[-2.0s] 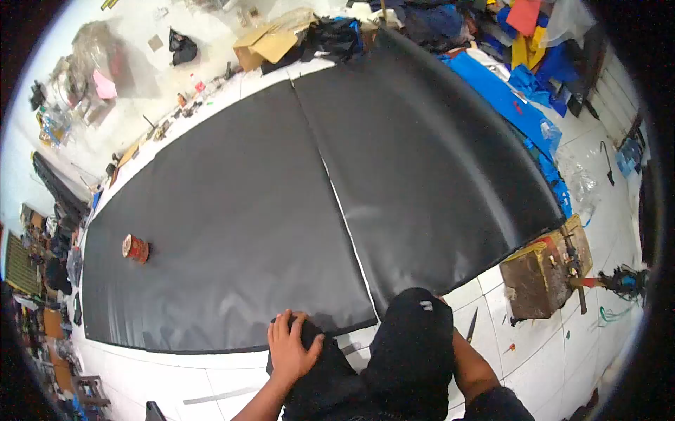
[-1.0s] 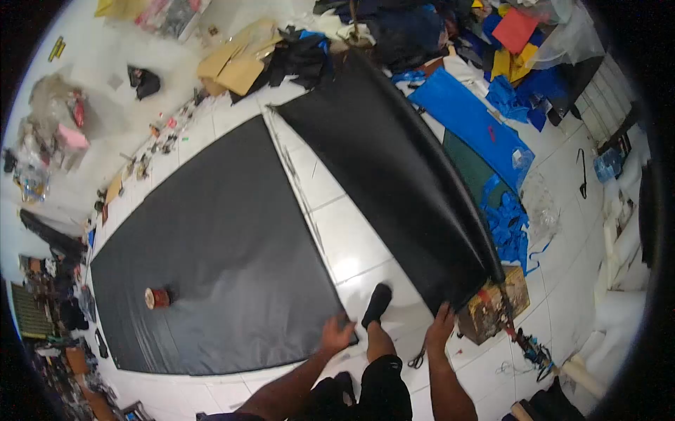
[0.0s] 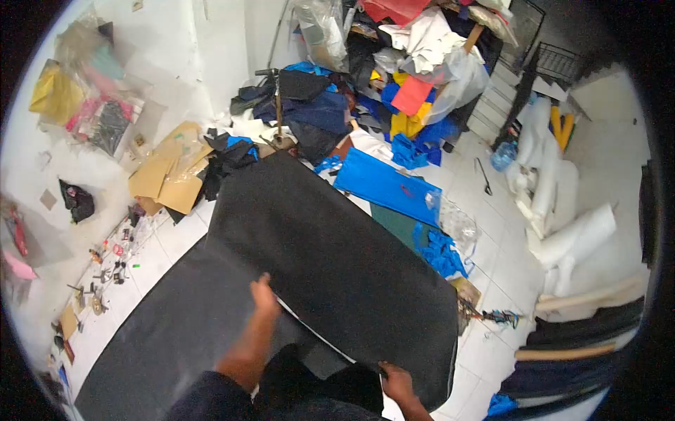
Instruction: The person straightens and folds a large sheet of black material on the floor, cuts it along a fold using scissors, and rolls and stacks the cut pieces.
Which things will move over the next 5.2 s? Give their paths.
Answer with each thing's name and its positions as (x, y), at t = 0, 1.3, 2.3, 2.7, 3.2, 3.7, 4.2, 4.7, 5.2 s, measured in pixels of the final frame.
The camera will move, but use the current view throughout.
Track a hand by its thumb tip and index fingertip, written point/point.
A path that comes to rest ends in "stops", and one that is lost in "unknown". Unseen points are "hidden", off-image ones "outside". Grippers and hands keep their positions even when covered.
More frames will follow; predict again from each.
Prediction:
large black sheet on a roll: (337, 263) outside outside outside outside outside outside outside outside
left hand: (271, 276)/(271, 277) (111, 377)/(110, 371) outside/(118, 417) (146, 410)/(147, 405) (147, 391)/(151, 389) (157, 400)/(161, 401) (162, 399)/(164, 396) stops
right hand: (382, 376)/(380, 364) outside outside outside outside outside outside outside outside

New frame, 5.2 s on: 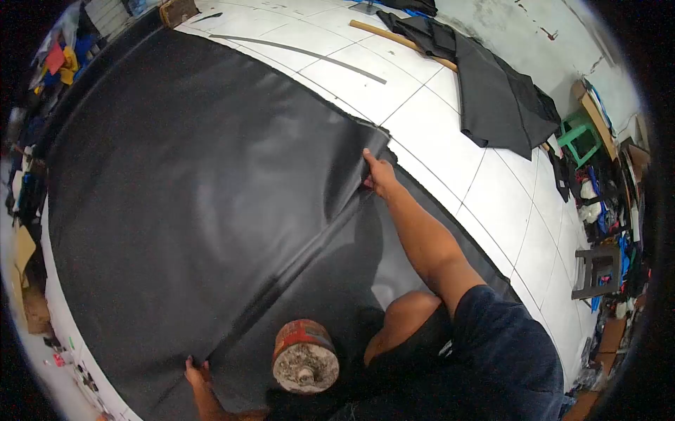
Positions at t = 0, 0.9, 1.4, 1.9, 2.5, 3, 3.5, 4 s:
large black sheet on a roll: (200, 189) (214, 185) (217, 183) (217, 227) (170, 256) (129, 308) (127, 312) (152, 291)
left hand: (188, 356)/(191, 355) (193, 362)/(199, 367) (194, 362)/(200, 366) (196, 361)/(199, 368) (196, 361)/(202, 367) (167, 398)/(174, 400) (171, 396)/(167, 402) (212, 365)/(201, 357)
right hand: (362, 157)/(367, 173) (388, 163)/(389, 171) (389, 159)/(394, 163) (347, 194)/(350, 184) (299, 278)/(287, 270) (304, 287)/(289, 270) (304, 288)/(288, 272) (285, 317)/(278, 296)

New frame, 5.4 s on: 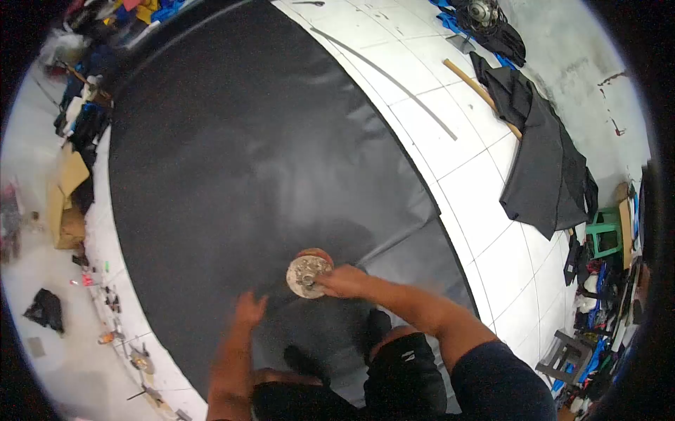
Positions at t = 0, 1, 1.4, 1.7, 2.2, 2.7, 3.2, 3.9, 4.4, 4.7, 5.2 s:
left hand: (264, 301)/(254, 291) (354, 170)/(321, 182) outside outside/(404, 10) outside outside outside (307, 30)/(295, 35) (305, 25)/(297, 26) stops
right hand: (326, 294)/(323, 283) (586, 250)/(578, 255) (580, 185)/(579, 199) (563, 80)/(566, 88) outside outside outside (286, 23)/(275, 25) (284, 15)/(275, 15) (319, 7)/(317, 8) outside/(320, 1)

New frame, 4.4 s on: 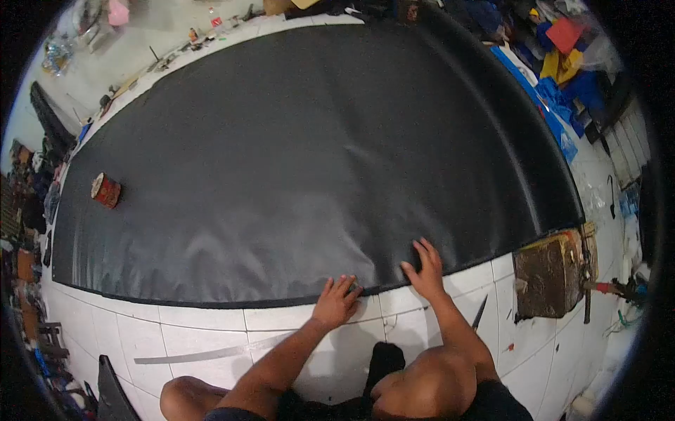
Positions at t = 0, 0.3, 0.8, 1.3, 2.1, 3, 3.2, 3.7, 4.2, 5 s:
black-handled scissors: (477, 319) (472, 330) (469, 337) (401, 329) (383, 321) (380, 297) (380, 295) (377, 273) (372, 249) (372, 233)
left hand: (355, 304)/(360, 287) (358, 301)/(365, 282) (366, 299)/(370, 282) (367, 296)/(370, 287) (368, 296)/(374, 286) (364, 304)/(372, 287) (364, 308)/(372, 287) (362, 312)/(369, 290) (364, 314)/(371, 289) (368, 316)/(371, 291)
right hand: (406, 268)/(417, 247) (426, 351)/(432, 346) (411, 368)/(416, 359) (407, 373)/(405, 365) (378, 336)/(384, 339) (376, 316)/(384, 323) (376, 316)/(385, 322) (372, 289)/(378, 298) (367, 262)/(375, 276) (366, 241)/(372, 257)

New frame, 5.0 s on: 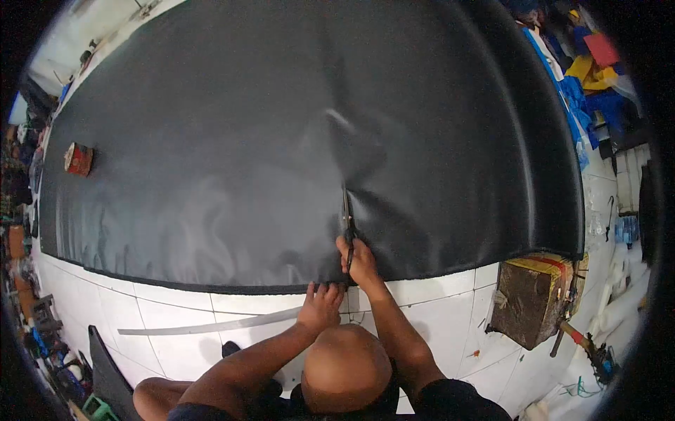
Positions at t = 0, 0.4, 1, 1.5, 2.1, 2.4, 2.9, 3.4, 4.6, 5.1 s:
black-handled scissors: (349, 222) (347, 216) (345, 179) (342, 155) (338, 112) (333, 91) (333, 90) (334, 89) (324, 31) (323, 18)
left hand: (335, 313)/(340, 287) (345, 311)/(350, 282) (344, 311)/(352, 281) (343, 309)/(352, 281) (342, 308)/(352, 281) (342, 307)/(353, 281) (332, 140)/(310, 113) (337, 142)/(311, 114) (337, 151)/(311, 125) (338, 153)/(311, 129)
right hand: (339, 239)/(345, 255) (340, 235)/(344, 251) (337, 193)/(342, 211) (334, 167)/(341, 187) (329, 118)/(336, 142) (324, 95)/(330, 115) (324, 96)/(332, 114) (326, 102)/(332, 115) (319, 35)/(324, 51) (315, 22)/(322, 35)

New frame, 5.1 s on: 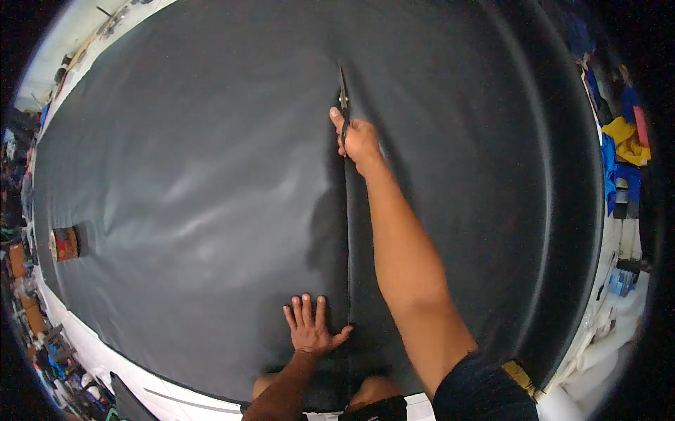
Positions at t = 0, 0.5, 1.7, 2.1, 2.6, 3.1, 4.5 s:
black-handled scissors: (344, 102) (342, 98) (333, 27) (331, 11) outside outside (453, 256)
left hand: (348, 329)/(320, 299) (309, 102)/(287, 83) (308, 113)/(286, 90) (310, 117)/(287, 93) (312, 119)/(290, 94) (312, 118)/(289, 98) (324, 197)/(303, 150)
right hand: (329, 113)/(340, 137) (331, 111)/(338, 137) (321, 33)/(329, 57) (322, 13)/(329, 35) outside/(323, 4) outside (427, 277)/(455, 278)

